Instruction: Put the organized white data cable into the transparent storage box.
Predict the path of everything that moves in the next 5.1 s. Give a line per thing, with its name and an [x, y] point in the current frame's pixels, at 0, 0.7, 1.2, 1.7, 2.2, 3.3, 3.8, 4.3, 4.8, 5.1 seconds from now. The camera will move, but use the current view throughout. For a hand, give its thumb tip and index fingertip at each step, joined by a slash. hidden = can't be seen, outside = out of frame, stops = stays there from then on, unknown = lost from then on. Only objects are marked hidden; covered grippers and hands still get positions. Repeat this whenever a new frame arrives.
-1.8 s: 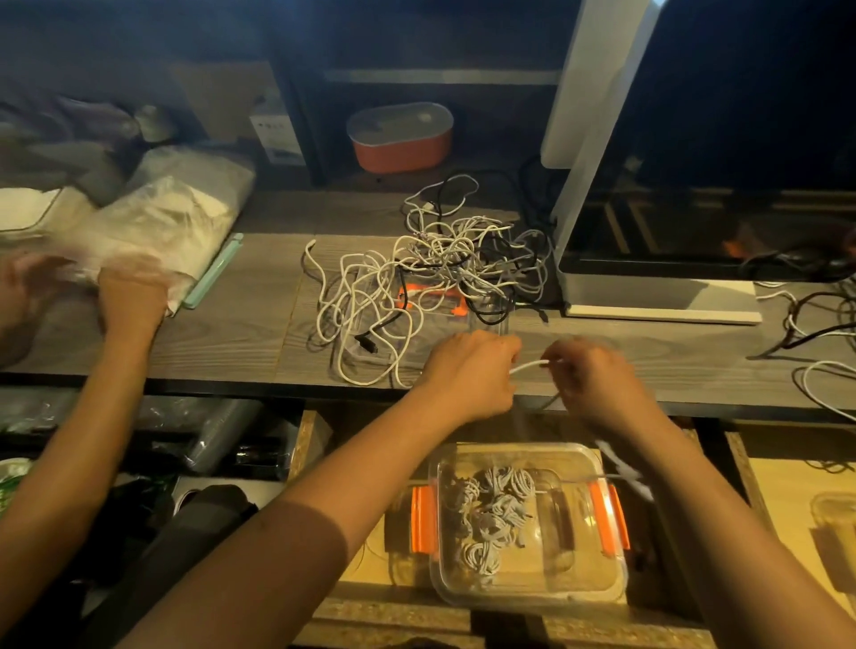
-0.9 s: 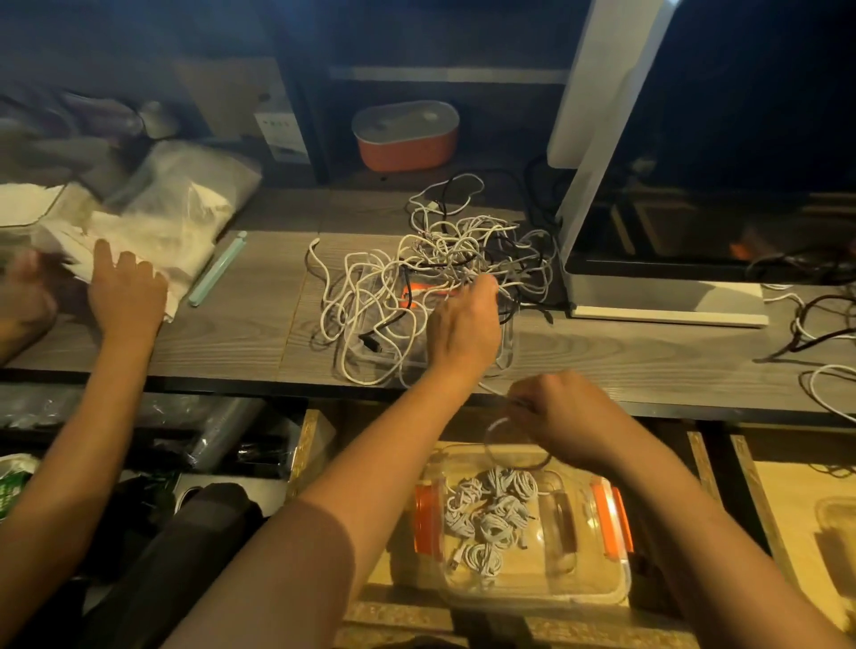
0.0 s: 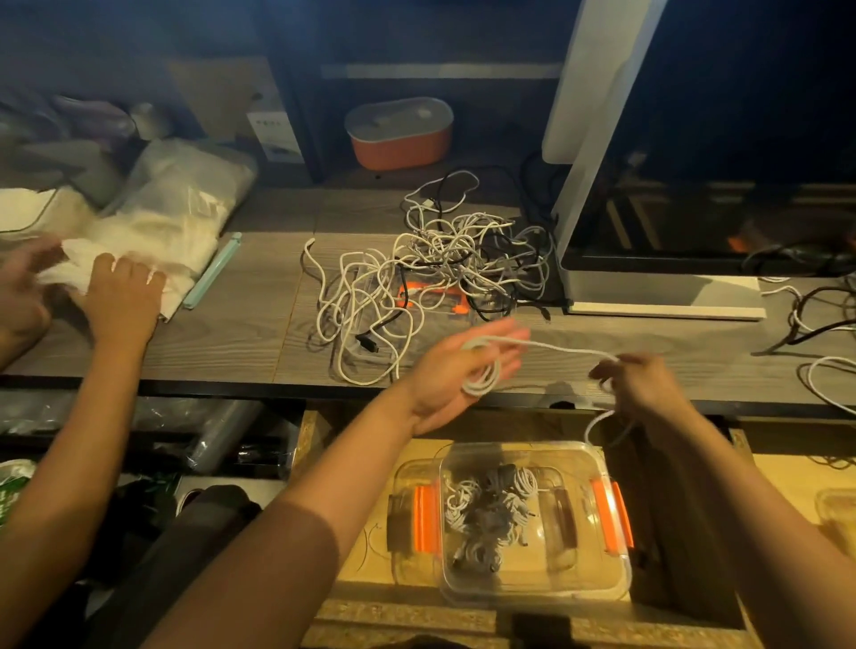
white data cable: [484, 367] [448, 391] [521, 368] [492, 405] [518, 383] [547, 359] [484, 355] [530, 384] [525, 372] [517, 386]
left hand: [498, 356]/[523, 329] [494, 320]/[482, 341] [520, 390]/[545, 379] [531, 314]/[545, 328] [537, 327]/[550, 398] [514, 298]/[533, 360] [445, 318]/[474, 360] [515, 325]/[516, 364] [532, 331]/[521, 357] [553, 364]/[546, 364]
right hand: [606, 365]/[587, 373] [569, 377]/[565, 387] [619, 348]/[630, 377] [484, 423]/[491, 431] [508, 393]/[503, 381] [515, 384]/[511, 390] [469, 458]/[477, 455] [510, 399]/[505, 382] [533, 363]/[532, 343] [538, 382]/[547, 367]

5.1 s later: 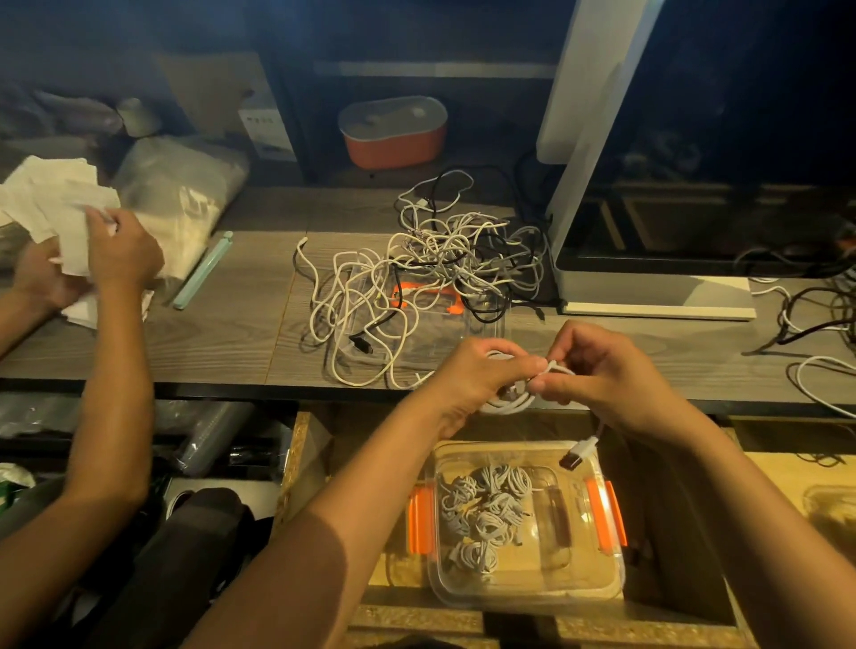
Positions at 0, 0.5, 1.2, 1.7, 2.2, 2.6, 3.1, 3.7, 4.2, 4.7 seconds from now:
white data cable: [512, 388] [511, 383] [512, 393] [503, 429] [521, 424] [507, 397] [492, 410] [509, 404] [517, 407] [514, 399]
left hand: [548, 365]/[542, 365] [549, 362]/[540, 359] [533, 387]/[536, 387] [538, 421]/[533, 423] [541, 419]/[541, 421] [511, 369]/[516, 373] [505, 368]/[505, 384] [493, 362]/[501, 379] [504, 362]/[513, 379] [508, 354]/[515, 370]
right hand: [534, 385]/[542, 368] [545, 365]/[545, 360] [545, 406]/[542, 401] [541, 433]/[541, 428] [548, 429]/[542, 431] [541, 404]/[543, 403] [521, 411]/[530, 418] [508, 425]/[521, 416] [547, 388]/[554, 396] [511, 404]/[500, 408]

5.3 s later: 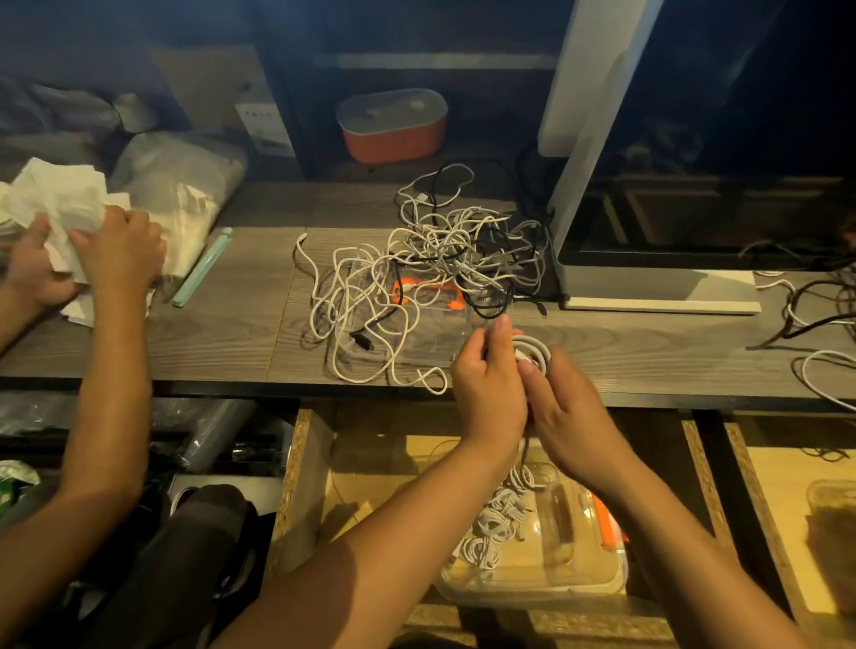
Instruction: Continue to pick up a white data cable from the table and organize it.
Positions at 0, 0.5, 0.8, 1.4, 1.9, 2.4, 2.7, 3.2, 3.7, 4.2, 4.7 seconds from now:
white data cable: [530, 355] [529, 392] [513, 362] [539, 374] [525, 397] [517, 404] [522, 390] [494, 340] [504, 382] [512, 402] [514, 403]
left hand: [497, 319]/[523, 335] [533, 357]/[530, 384] [492, 336]/[507, 360] [533, 355]/[525, 377] [525, 389]/[541, 387] [547, 434]/[519, 425] [493, 412]/[515, 397] [518, 328]/[524, 327] [496, 334]/[524, 375] [505, 426]/[508, 432] [512, 437]/[525, 354]
right hand: [516, 356]/[499, 360] [526, 378]/[511, 381] [546, 377]/[540, 395] [531, 371]/[517, 381] [541, 402]/[530, 389] [556, 357]/[548, 361] [530, 362]/[520, 375] [482, 432]/[479, 434] [496, 370]/[491, 376] [508, 407]/[485, 376] [512, 414]/[498, 411]

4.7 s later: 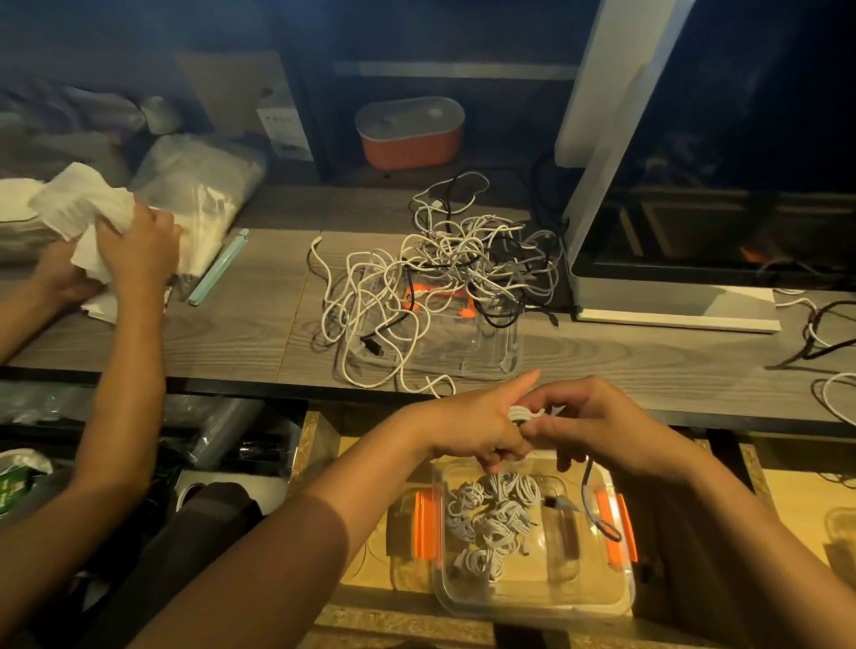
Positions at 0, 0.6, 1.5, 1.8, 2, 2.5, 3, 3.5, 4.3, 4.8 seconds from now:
white data cable: [523, 415] [506, 389] [520, 336] [516, 341] [529, 365] [561, 376] [486, 334] [465, 334] [552, 397] [471, 339]
left hand: [520, 450]/[536, 366] [522, 401]/[523, 382] [503, 308]/[504, 335] [496, 314]/[504, 339] [518, 352]/[521, 368] [544, 333]/[553, 370] [452, 310]/[488, 327] [434, 307]/[459, 315] [535, 348]/[529, 387] [435, 321]/[458, 331]
right hand: [521, 427]/[507, 424] [513, 381]/[508, 393] [496, 390]/[489, 413] [497, 398]/[496, 416] [520, 394]/[522, 412] [544, 337]/[544, 339] [497, 362]/[512, 367] [491, 394]/[464, 383] [556, 300]/[542, 310] [484, 365]/[466, 364]

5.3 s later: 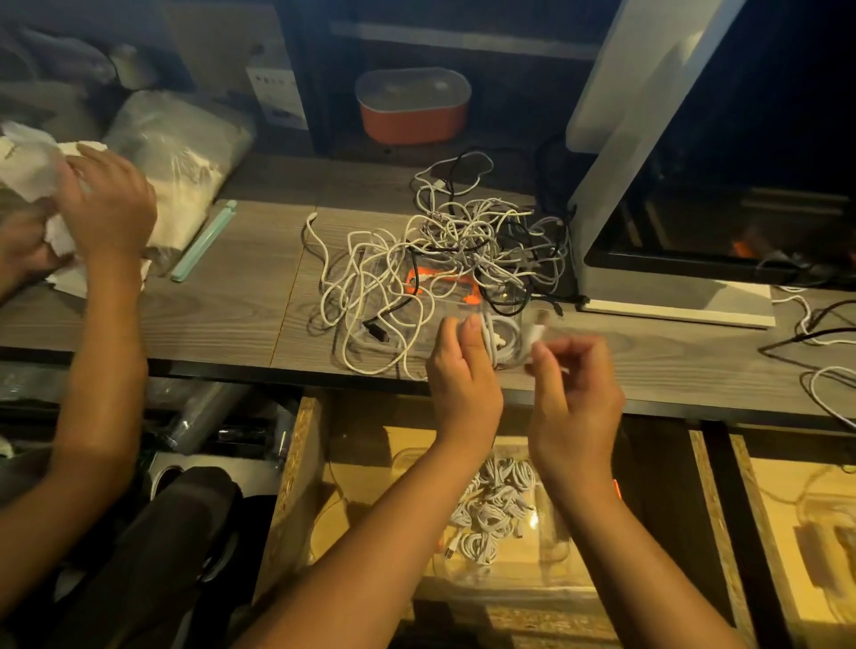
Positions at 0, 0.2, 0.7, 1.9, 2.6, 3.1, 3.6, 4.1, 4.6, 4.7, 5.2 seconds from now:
white data cable: [502, 341] [489, 352] [492, 357] [516, 385] [515, 467] [509, 478] [493, 469] stops
white data cable: hidden hidden hidden hidden hidden hidden [441, 377] [470, 371] [505, 375] [499, 369] [570, 326]
left hand: [468, 316]/[488, 337] [457, 335]/[475, 346] [475, 327]/[470, 358] [507, 362]/[500, 390] [498, 437]/[507, 457] [501, 448]/[495, 456] [425, 388]/[429, 359] [456, 373]/[460, 360] [459, 342]/[467, 339] [461, 324]/[460, 324] [493, 324]/[496, 312]
right hand: [533, 346]/[535, 343] [502, 353]/[515, 327] [498, 389]/[491, 372] [515, 398]/[520, 382] [543, 454]/[522, 459] [539, 459]/[523, 472] [505, 389]/[497, 381] [465, 378]/[468, 365] [540, 328]/[542, 337] [513, 343]/[529, 337] [593, 303]/[569, 316]

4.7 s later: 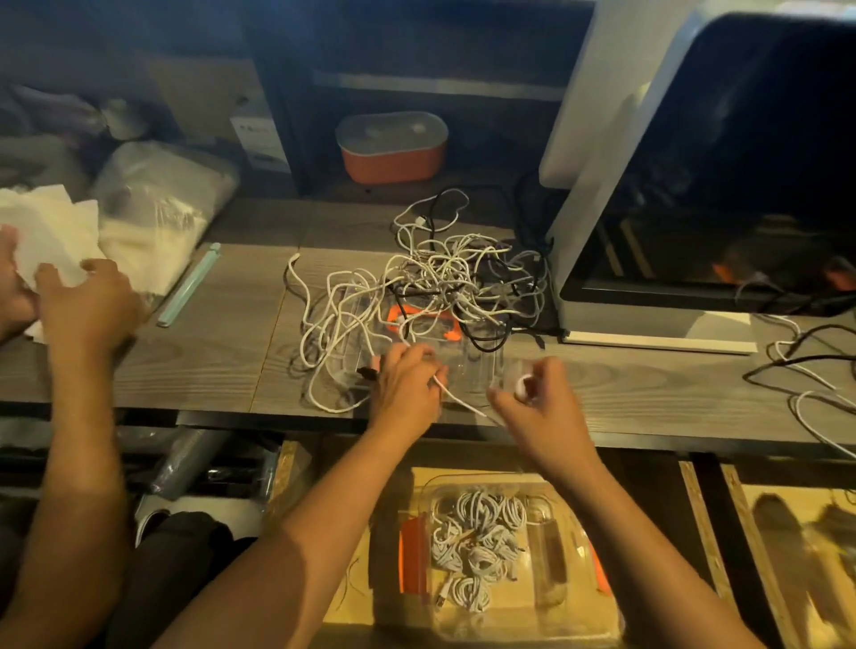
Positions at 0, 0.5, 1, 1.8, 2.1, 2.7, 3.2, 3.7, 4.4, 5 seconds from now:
white data cable: [479, 408] [546, 364] [532, 383] [574, 383] [522, 424] [510, 402] [514, 402] [537, 408] [529, 409] [552, 409]
left hand: [441, 362]/[441, 361] [473, 362]/[476, 349] [490, 351]/[491, 338] [489, 345]/[481, 318] [493, 337]/[480, 327] [499, 319]/[483, 310] [496, 313]/[492, 319] [499, 341]/[495, 341] [503, 326]/[494, 327] [491, 339]/[492, 334]
right hand: [489, 384]/[505, 377] [563, 344]/[539, 359] [529, 381]/[514, 404] [568, 339]/[544, 346] [502, 434]/[513, 446] [489, 411]/[503, 379] [492, 403]/[492, 429] [506, 399]/[521, 392] [511, 406]/[510, 412] [559, 360]/[549, 371]

